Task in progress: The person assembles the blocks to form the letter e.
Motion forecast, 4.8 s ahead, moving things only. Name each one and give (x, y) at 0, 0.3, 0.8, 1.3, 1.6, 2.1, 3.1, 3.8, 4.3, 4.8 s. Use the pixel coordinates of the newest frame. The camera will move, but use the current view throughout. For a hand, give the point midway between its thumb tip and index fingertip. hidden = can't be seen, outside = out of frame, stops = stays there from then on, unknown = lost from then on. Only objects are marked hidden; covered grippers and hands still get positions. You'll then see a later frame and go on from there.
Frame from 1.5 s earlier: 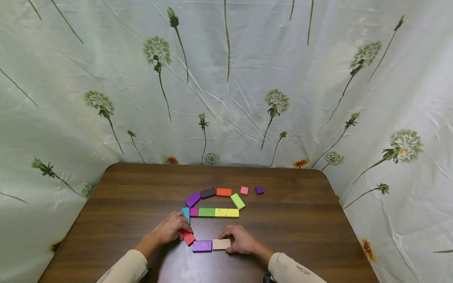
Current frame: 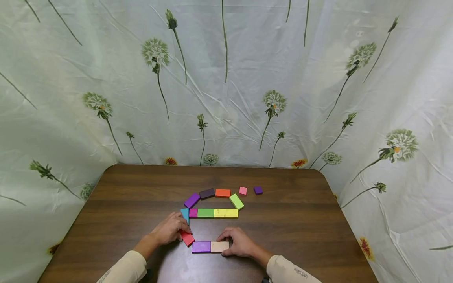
small dark purple square block: (258, 190) (258, 190) (258, 190) (257, 195) (251, 212) (237, 239) (234, 246) stops
right hand: (216, 251) (221, 241) (255, 195) (256, 198) (250, 216) (235, 243) (232, 250) (232, 250) (238, 226) (245, 193)

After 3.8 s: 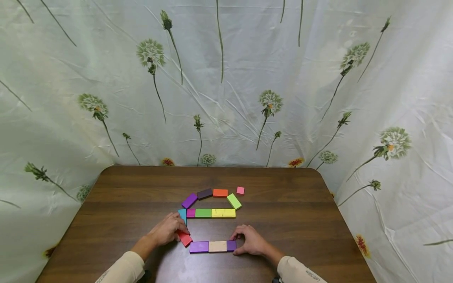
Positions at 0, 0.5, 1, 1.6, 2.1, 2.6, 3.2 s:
small pink square block: (241, 190) (241, 190) (241, 190) (247, 198) (247, 224) (243, 244) (241, 246)
right hand: (229, 250) (236, 225) (242, 193) (245, 201) (246, 227) (243, 247) (239, 250)

